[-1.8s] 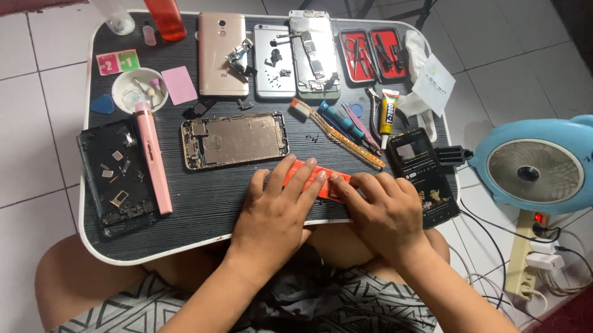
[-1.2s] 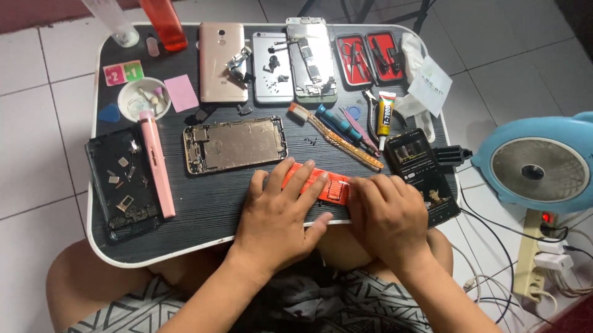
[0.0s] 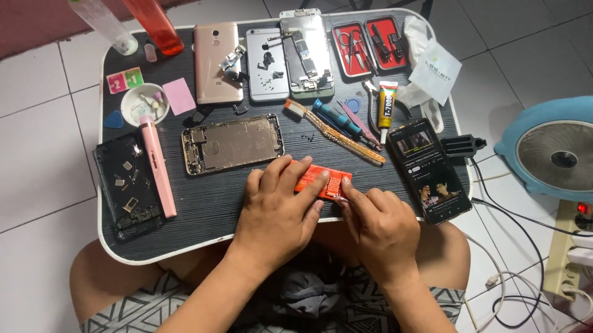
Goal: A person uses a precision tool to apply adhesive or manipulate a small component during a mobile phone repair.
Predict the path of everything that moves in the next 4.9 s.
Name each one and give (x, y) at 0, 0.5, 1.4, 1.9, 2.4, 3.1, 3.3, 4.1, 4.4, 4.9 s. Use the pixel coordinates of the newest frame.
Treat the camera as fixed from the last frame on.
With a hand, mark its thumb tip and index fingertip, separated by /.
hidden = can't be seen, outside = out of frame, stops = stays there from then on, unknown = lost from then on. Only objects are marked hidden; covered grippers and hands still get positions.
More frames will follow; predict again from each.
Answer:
left hand: (319, 202)/(323, 170) (319, 207)/(323, 178) (321, 207)/(323, 176) (322, 207)/(322, 176) (321, 206)/(310, 172) (323, 207)/(310, 176) (323, 207)/(310, 174) (323, 207)/(311, 174) (322, 206)/(312, 174) (318, 203)/(325, 173)
right hand: (349, 201)/(348, 181) (346, 199)/(347, 181) (346, 200)/(346, 184) (353, 191)/(359, 188) (346, 176)/(353, 177) (343, 176)/(356, 179) (340, 180)/(352, 183) (345, 176)/(354, 178) (346, 178)/(356, 180) (346, 170)/(353, 171)

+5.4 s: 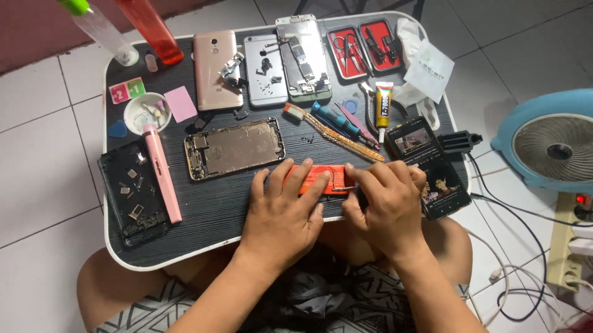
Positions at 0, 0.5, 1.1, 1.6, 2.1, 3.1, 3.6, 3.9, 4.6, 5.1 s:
orange phone battery: (315, 179) (312, 178) (315, 179) (312, 178) (312, 182) (315, 189) (320, 189) stops
thin metal precision tool: (350, 189) (348, 188) (350, 187) (349, 186) (349, 187) (349, 184) (351, 186) (356, 185) (380, 175) (384, 235)
left hand: (319, 207)/(322, 171) (317, 206)/(326, 170) (322, 208)/(330, 168) (319, 206)/(329, 169) (319, 207)/(330, 174) (336, 175)/(327, 169) (309, 142)/(307, 141) (310, 136)/(303, 136) (305, 132)/(316, 128) (338, 187)/(340, 203)
right hand: (351, 191)/(348, 167) (351, 188)/(346, 165) (353, 187)/(348, 167) (351, 187)/(346, 168) (348, 186)/(344, 166) (349, 186)/(344, 174) (349, 188)/(344, 172) (352, 189)/(350, 166) (385, 197)/(383, 175) (368, 275)/(367, 220)

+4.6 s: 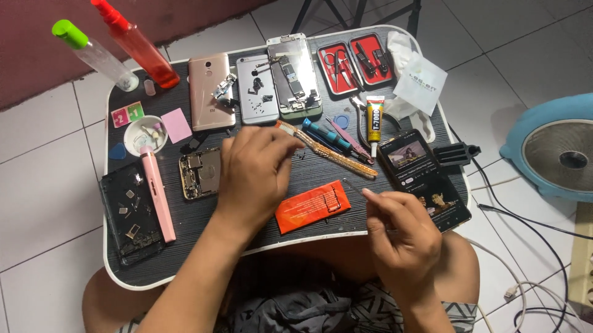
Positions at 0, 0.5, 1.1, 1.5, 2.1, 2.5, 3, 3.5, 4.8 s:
thin metal precision tool: (365, 192) (365, 254) (364, 258) (350, 223) (354, 221) (354, 220) (356, 221) (356, 219) (349, 227)
left hand: (291, 151)/(301, 146) (321, 206)/(324, 221) (306, 219)/(304, 210) (306, 222)/(304, 192) (306, 222)/(304, 191) (308, 224)/(305, 192) (308, 223)/(305, 193) (308, 224)/(307, 193) (311, 220)/(309, 199)
right hand: (370, 215)/(368, 192) (348, 296)/(348, 240) (335, 246)/(344, 246) (329, 218)/(332, 216) (328, 216)/(335, 217) (329, 213)/(334, 213) (330, 218)/(336, 217) (329, 213)/(335, 213) (323, 218)/(333, 218)

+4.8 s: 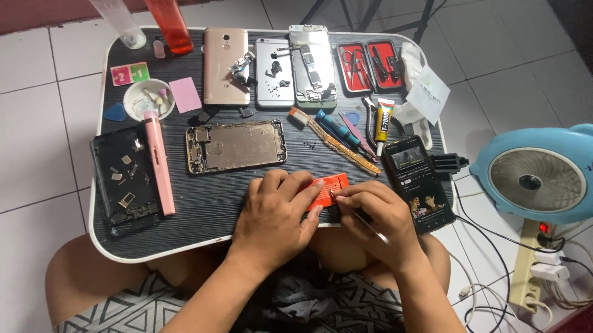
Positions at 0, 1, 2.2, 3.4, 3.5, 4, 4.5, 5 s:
thin metal precision tool: (360, 218) (364, 217) (365, 215) (371, 209) stops
left hand: (320, 209)/(318, 188) (320, 208)/(319, 188) (321, 209)/(319, 187) (317, 210)/(323, 194) (317, 214)/(323, 198) (317, 212)/(313, 192) (316, 209)/(308, 200) (316, 209)/(308, 202)

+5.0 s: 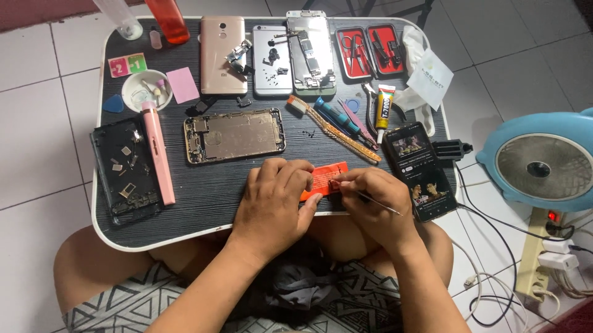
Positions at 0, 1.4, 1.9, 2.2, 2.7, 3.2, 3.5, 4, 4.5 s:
thin metal precision tool: (367, 197) (375, 192) (369, 193) (380, 189) (384, 193) (387, 192) (385, 192) (383, 191) (374, 197)
left hand: (315, 197)/(308, 191) (316, 198)/(311, 184) (318, 199)/(321, 170) (318, 198)/(326, 170) (342, 175)/(339, 172) (312, 131)/(312, 129) (308, 127)/(310, 127) (301, 125)/(305, 124) (322, 194)/(323, 161)
right hand: (339, 186)/(349, 195) (348, 184)/(351, 184) (341, 187)/(345, 185) (347, 180)/(352, 182) (349, 181)/(356, 183) (355, 187)/(361, 184) (354, 187)/(361, 182) (352, 187)/(359, 184) (346, 195)/(351, 188)

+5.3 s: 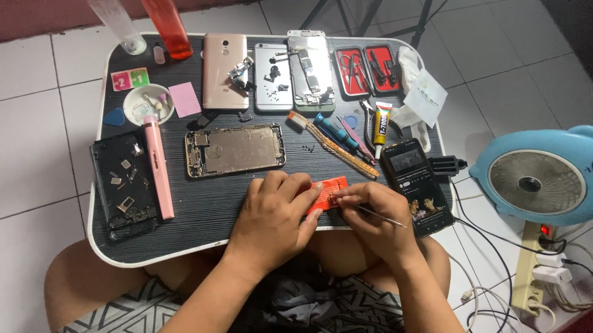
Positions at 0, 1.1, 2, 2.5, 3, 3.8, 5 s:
right hand: (341, 207)/(345, 206) (341, 208)/(346, 209) (344, 218)/(352, 213) (343, 220)/(352, 213) (345, 217)/(347, 207) (346, 222)/(352, 214) (345, 222)/(348, 212)

